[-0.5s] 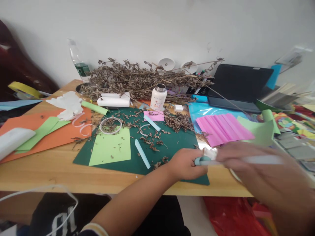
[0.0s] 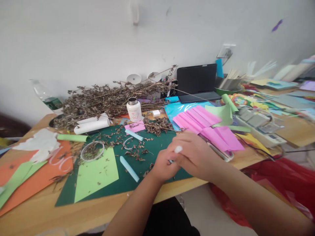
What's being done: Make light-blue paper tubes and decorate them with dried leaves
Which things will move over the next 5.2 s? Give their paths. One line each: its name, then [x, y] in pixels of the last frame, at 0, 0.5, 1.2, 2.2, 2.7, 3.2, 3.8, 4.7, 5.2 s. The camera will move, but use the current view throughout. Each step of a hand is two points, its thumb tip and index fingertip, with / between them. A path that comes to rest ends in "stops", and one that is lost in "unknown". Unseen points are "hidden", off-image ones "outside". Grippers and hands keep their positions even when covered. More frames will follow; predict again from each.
light-blue paper tube: [170, 161] [133, 154] [136, 176] [105, 145] [119, 152] [119, 149] [118, 153] [112, 156] [110, 157]
translucent glue stick: [178, 150] [191, 142] [159, 151] [161, 157] [161, 157] [161, 157] hidden hidden hidden
small clump of dried leaves: hidden hidden hidden [153, 122] [147, 123] [137, 127] [124, 147] stops
left hand: [181, 157]/[180, 160] [115, 136]/[114, 147] [126, 145]/[123, 156] [114, 146]/[107, 145] [124, 152]/[119, 154] [122, 152]/[120, 149] [125, 154]/[122, 145] [127, 152]/[123, 150] [127, 153]/[125, 143]
right hand: [174, 153]/[175, 157] [191, 156]/[184, 148] [147, 196]/[138, 185] [155, 116]/[155, 115] [151, 122]/[149, 123] [140, 127]/[139, 126] [130, 145]/[127, 147] [129, 147]/[126, 146] [129, 149]/[127, 151]

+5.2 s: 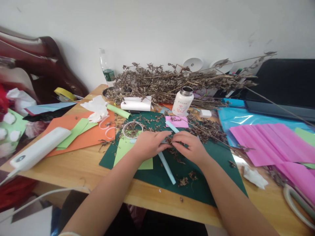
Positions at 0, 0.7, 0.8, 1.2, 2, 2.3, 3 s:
left hand: [169, 146]/[168, 133] [171, 147]/[170, 135] [171, 147]/[169, 135] [169, 148]/[166, 135] [172, 150]/[168, 143] [172, 150]/[168, 143] [171, 150]/[171, 135]
right hand: [175, 143]/[171, 145] [174, 144]/[174, 142] [174, 144]/[175, 142] [177, 148]/[169, 147] [175, 143]/[175, 141] [178, 149]/[173, 144] [177, 150]/[172, 148]

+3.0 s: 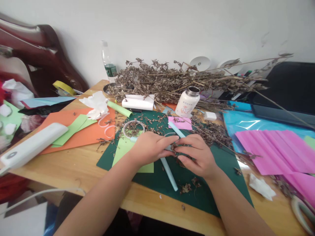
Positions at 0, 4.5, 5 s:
light-blue paper tube: [153, 144] [156, 145] [159, 149]
left hand: [174, 154]/[176, 138] [175, 157]/[173, 137] [177, 163]/[179, 143]

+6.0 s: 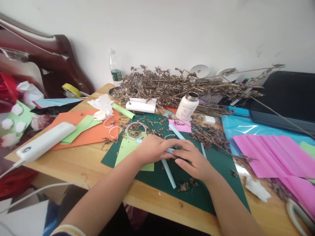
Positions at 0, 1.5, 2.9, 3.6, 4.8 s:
light-blue paper tube: [158, 147] [184, 126] [158, 130] [163, 139] [152, 125]
left hand: [176, 157]/[178, 141] [153, 126]/[154, 117] [146, 119]/[143, 120] [156, 124]/[156, 125] [141, 116]/[141, 117]
right hand: [178, 159]/[170, 156] [204, 137]/[200, 135] [195, 143]/[190, 138] [185, 154]/[184, 157] [197, 149]/[188, 145]

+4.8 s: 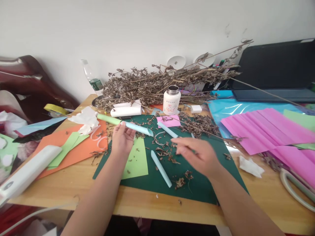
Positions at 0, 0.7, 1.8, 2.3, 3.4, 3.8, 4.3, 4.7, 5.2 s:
light-blue paper tube: [137, 128] [141, 132] [155, 142] [154, 140] [154, 140] [158, 140] [154, 139] [152, 138] [154, 139]
translucent glue stick: [193, 137] [233, 141] hidden [176, 155] [179, 159] [184, 154] [182, 158] [184, 159] [182, 155]
left hand: [125, 123]/[124, 124] [128, 124]/[125, 125] [143, 130]/[137, 129] [142, 129]/[137, 128] [140, 130]/[135, 129] [142, 132]/[136, 131] [140, 131]/[134, 130] [141, 132]/[135, 130] [143, 131]/[137, 130]
right hand: [182, 144]/[174, 141] [217, 125]/[211, 129] [175, 159]/[177, 169] [178, 156]/[179, 163] [185, 158]/[186, 165] [188, 156]/[190, 161] [187, 160]/[191, 167] [190, 160]/[190, 166] [188, 155]/[189, 161]

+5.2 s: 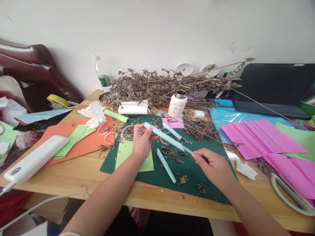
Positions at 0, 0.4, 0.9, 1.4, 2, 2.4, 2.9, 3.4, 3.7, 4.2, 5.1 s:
light-blue paper tube: [164, 136] [156, 131] [151, 130] [159, 133] [166, 139] [156, 126] [162, 135] [163, 136] [164, 136] [168, 141] [166, 139]
translucent glue stick: [190, 152] [213, 152] [225, 178] stops
dried leaf sprig: hidden hidden hidden hidden hidden [200, 127] [202, 122] [196, 124] [191, 126] [185, 127] [187, 128]
left hand: [155, 128]/[148, 126] [144, 123]/[141, 122] [139, 122]/[139, 124] [141, 121]/[143, 126] [164, 142]/[159, 145] [162, 135]/[159, 136] [164, 141]/[162, 143] [159, 140]/[157, 142] [161, 140]/[158, 141] [164, 145]/[159, 145] [167, 144]/[160, 143]
right hand: [194, 154]/[193, 159] [227, 164]/[226, 166] [207, 126]/[205, 123] [175, 145]/[170, 134] [190, 141]/[185, 129] [205, 125]/[203, 124] [206, 119]/[204, 118] [199, 121]/[198, 119] [194, 125]/[193, 123] [189, 126]/[189, 125] [191, 126]/[192, 124]

